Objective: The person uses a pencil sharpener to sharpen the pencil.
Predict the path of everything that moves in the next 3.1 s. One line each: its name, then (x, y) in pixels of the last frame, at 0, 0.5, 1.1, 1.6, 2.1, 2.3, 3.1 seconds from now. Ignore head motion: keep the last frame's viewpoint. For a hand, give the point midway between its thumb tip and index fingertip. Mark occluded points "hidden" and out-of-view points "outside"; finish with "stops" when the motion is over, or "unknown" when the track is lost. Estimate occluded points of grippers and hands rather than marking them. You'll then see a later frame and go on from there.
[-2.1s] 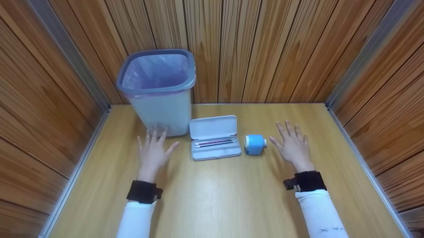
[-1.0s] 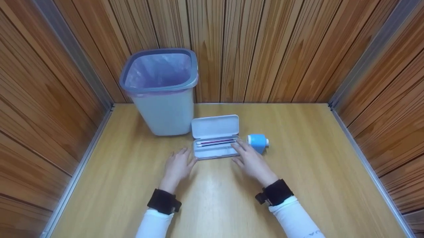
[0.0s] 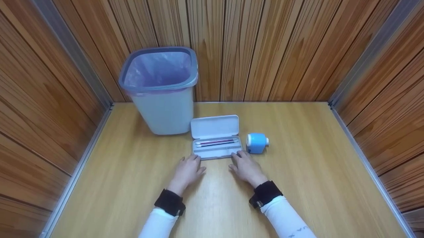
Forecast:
light gray hinged pencil case: (216, 138) (210, 141) (200, 144) (195, 144) stops
dark striped pencil: (217, 144) (211, 148) (200, 150) (195, 150) stops
left hand: (206, 164) (198, 168) (188, 170) (183, 169) (182, 170) (184, 165) (191, 151)
right hand: (234, 160) (228, 165) (216, 168) (211, 169) (210, 169) (211, 170) (233, 153)

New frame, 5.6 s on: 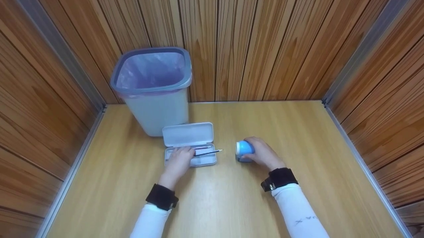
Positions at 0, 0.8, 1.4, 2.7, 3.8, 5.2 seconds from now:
dark striped pencil: (203, 154) (210, 156) (215, 155) stops
blue hand-crank pencil sharpener: (246, 150) (242, 154) (243, 153) (237, 156) (233, 156) (233, 156)
left hand: (195, 156) (205, 157) (210, 156) (209, 155) (208, 154) (214, 153)
right hand: (247, 149) (243, 152) (243, 152) (236, 155) (233, 155) (232, 156)

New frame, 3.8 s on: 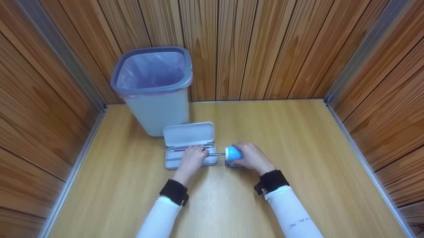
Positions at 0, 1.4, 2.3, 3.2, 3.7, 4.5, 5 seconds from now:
left hand: (209, 153) (215, 153) (215, 153) (213, 156) (226, 151) (239, 156) (239, 156)
right hand: (234, 155) (233, 155) (233, 155) (230, 157) (238, 153) (249, 164) (249, 159)

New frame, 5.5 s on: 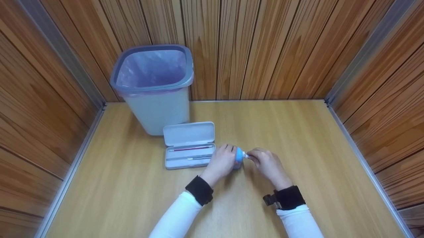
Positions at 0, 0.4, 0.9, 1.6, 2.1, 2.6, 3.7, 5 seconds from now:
right hand: (251, 156) (251, 152) (250, 145) (250, 145) (248, 144) (247, 144) (249, 156) (246, 170)

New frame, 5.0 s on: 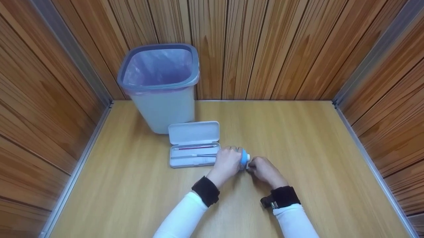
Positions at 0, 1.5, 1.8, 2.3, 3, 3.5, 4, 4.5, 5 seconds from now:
right hand: (250, 170) (255, 170) (256, 168) (256, 162) (256, 160) (255, 153) stops

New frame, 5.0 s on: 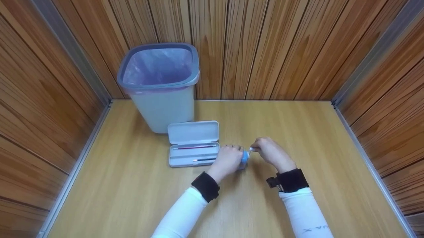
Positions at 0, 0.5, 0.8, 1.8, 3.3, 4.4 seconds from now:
right hand: (254, 150) (252, 145) (252, 145) (252, 154) (252, 170) (256, 166)

